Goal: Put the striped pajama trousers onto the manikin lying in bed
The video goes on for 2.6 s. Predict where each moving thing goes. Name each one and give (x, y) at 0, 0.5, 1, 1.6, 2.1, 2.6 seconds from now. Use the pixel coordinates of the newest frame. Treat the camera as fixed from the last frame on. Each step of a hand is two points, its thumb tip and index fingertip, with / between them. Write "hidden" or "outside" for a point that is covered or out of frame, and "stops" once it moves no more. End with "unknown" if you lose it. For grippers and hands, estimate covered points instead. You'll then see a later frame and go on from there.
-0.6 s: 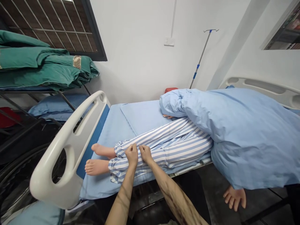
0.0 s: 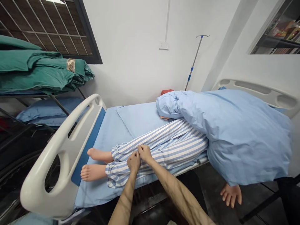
left hand: (136, 152)/(138, 157) (137, 152)/(138, 158) (141, 140)/(141, 147) (145, 149)/(147, 154) (146, 150)/(146, 155) (150, 141)/(151, 147)
right hand: (139, 146)/(141, 151) (145, 148)/(146, 153) (147, 144)/(149, 151) (148, 144)/(149, 151) (151, 145)/(153, 151) (153, 143)/(154, 150)

